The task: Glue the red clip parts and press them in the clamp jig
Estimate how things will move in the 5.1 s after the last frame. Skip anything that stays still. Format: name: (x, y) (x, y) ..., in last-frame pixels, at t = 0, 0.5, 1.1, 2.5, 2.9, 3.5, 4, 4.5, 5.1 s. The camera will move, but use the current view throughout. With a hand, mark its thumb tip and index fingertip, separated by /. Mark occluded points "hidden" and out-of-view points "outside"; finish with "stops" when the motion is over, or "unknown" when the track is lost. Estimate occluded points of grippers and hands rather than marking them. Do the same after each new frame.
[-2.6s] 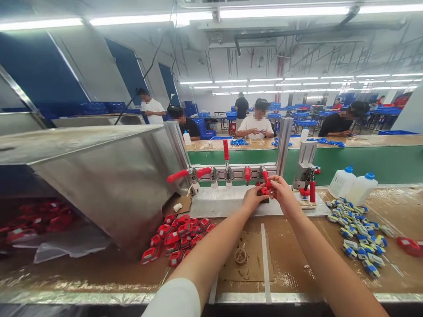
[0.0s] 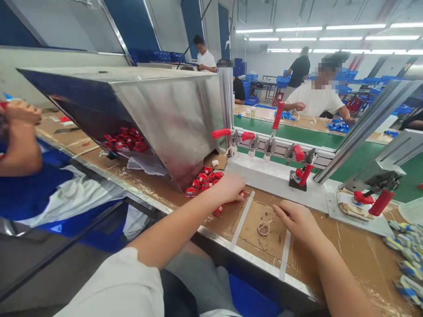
red plastic clip part: (243, 194) (258, 191) (278, 200) stops
thin wooden glue stick: (267, 225) (265, 222) (284, 204) (287, 201) (267, 225) (282, 201) (282, 200) (284, 203) (286, 202)
left hand: (243, 199)/(240, 193) (257, 195)/(261, 192) (282, 208)/(285, 200) stops
right hand: (272, 207)/(282, 220) (264, 220)/(272, 231) (287, 197)/(300, 213) (290, 198)/(301, 208) (269, 221)/(283, 229) (286, 197)/(297, 212) (284, 197)/(294, 211) (287, 200)/(298, 210) (291, 199)/(301, 209)

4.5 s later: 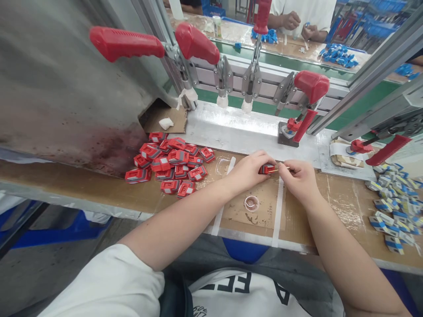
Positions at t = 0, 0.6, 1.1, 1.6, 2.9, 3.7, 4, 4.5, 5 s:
red plastic clip part: (267, 169) (267, 170) (266, 169) (267, 165) (278, 160) (264, 168) (264, 168) (295, 167) (382, 177)
thin wooden glue stick: (275, 170) (278, 168) (277, 169) (251, 203) (253, 200) stops
blue and cream plastic insert: hidden hidden hidden hidden (369, 190) (274, 170) (275, 169) (303, 168) hidden
left hand: (269, 174)/(276, 168) (269, 175)/(275, 169) (269, 175)/(274, 168) (268, 171)/(274, 159) (283, 170)/(285, 152) (271, 152)/(273, 163) (269, 154)/(269, 163) (293, 142)/(294, 160) (376, 193)/(371, 163)
right hand: (280, 166)/(294, 178) (285, 164)/(298, 176) (283, 165)/(298, 177) (248, 205)/(268, 210) (361, 193)/(359, 185) (279, 176)/(273, 173) (282, 175)/(274, 173) (310, 182)/(305, 169) (384, 176)/(359, 165)

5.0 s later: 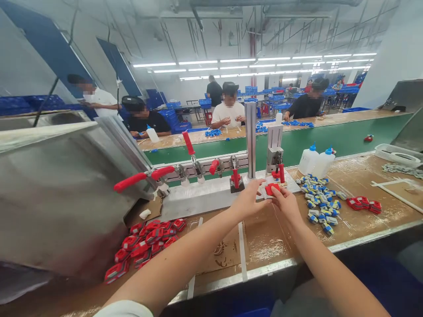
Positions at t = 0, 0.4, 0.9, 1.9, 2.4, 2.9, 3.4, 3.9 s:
red plastic clip part: (234, 180) (234, 180) (234, 180) (234, 180) (234, 180) (234, 180) (234, 180) (243, 184)
red plastic clip part: (272, 188) (270, 182) (273, 173) stops
red-handled toggle clamp lever: (282, 173) (282, 173) (291, 152) (284, 169) (281, 171) stops
left hand: (272, 199)/(267, 183) (274, 187)/(270, 181) (277, 177)/(274, 172) (281, 176)/(276, 174) (276, 181)/(276, 175) (210, 215)/(218, 207) (210, 214)/(223, 206) (224, 194)/(232, 185)
right hand: (271, 187)/(269, 186) (289, 177)/(286, 181) (298, 150)/(289, 146) (286, 175)/(282, 184) (284, 174)/(282, 180) (286, 160)/(287, 161) (242, 177)/(242, 187) (245, 187)/(243, 188)

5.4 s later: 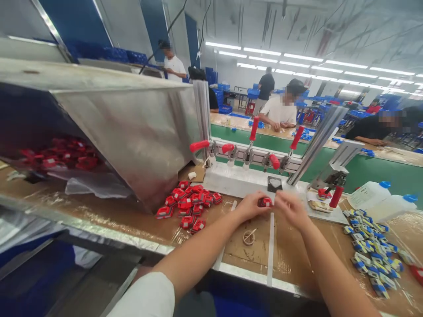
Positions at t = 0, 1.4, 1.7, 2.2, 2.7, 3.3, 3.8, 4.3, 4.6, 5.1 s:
thin wooden glue stick: (251, 234) (275, 205) (275, 205) (274, 204) (275, 205) (252, 240) (252, 239) (252, 240) (262, 229) (274, 206)
left hand: (269, 211)/(270, 202) (271, 216)/(272, 210) (272, 215)/(272, 210) (272, 216)/(272, 212) (270, 215)/(270, 209) stops
right hand: (275, 197)/(281, 204) (279, 202)/(287, 213) (279, 202)/(288, 213) (277, 201)/(288, 213) (281, 203)/(290, 213) (256, 236)/(269, 243) (256, 235)/(269, 242) (254, 237)/(268, 244) (266, 220)/(279, 231) (278, 201)/(285, 214)

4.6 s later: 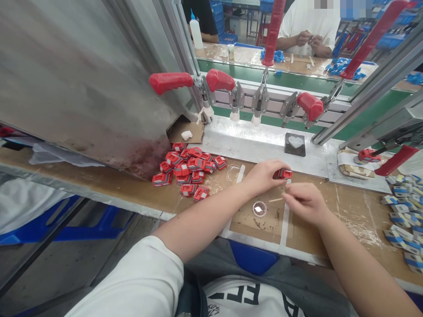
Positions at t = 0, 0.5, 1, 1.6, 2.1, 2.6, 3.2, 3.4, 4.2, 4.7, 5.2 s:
red plastic clip part: (284, 174) (285, 173) (285, 173) (282, 173) (283, 174) (286, 167) (291, 166) (289, 166) (288, 164) (289, 169) (308, 162)
thin wooden glue stick: (276, 200) (293, 172) (294, 173) (296, 172) (296, 173) (261, 206) stops
blue and cream plastic insert: hidden hidden hidden hidden hidden hidden (391, 198) (388, 197) (303, 166) (293, 171) hidden
left hand: (285, 181)/(290, 173) (285, 181)/(291, 173) (285, 180)/(291, 172) (283, 179)/(289, 171) (284, 180)/(288, 172) (287, 173)/(290, 163) (295, 174)/(289, 163) (294, 175)/(291, 160) (290, 169)/(289, 155) (291, 166)/(292, 161) (309, 170)/(304, 151)
right hand: (283, 193)/(300, 207) (301, 168)/(309, 184) (302, 169)/(312, 183) (305, 168)/(317, 182) (306, 168)/(320, 183) (261, 210)/(278, 215) (388, 198)/(389, 197) (373, 196)/(374, 191) (301, 171)/(301, 156) (297, 178)/(290, 165) (300, 164)/(297, 150)

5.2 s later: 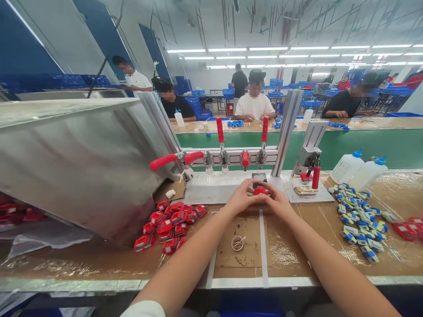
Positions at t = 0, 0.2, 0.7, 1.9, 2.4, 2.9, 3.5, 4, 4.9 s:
red plastic clip part: (260, 191) (261, 187) (258, 173) (258, 172) (257, 174) stops
red plastic clip part: hidden hidden hidden hidden hidden hidden (188, 236) (228, 215) (248, 211)
thin wooden glue stick: (241, 241) (241, 241) (241, 241) (241, 241) (241, 241) (241, 241) (241, 241) (240, 239) (255, 204)
red-handled toggle clamp lever: (265, 129) (265, 129) (265, 128) (266, 171) (263, 172) stops
left hand: (265, 196)/(261, 184) (267, 197)/(266, 186) (263, 175)/(260, 170) (264, 174)/(262, 170) (261, 174)/(261, 169) (262, 178)/(259, 168) (196, 241)/(195, 236) (234, 223)/(235, 207) (255, 223)/(253, 200)
right hand: (260, 194)/(258, 184) (264, 188)/(258, 185) (273, 108)/(262, 115) (258, 152)/(257, 155) (255, 164)/(257, 152) (311, 232)/(296, 241) (263, 211)/(264, 224) (241, 241)/(253, 247) (259, 200)/(268, 210)

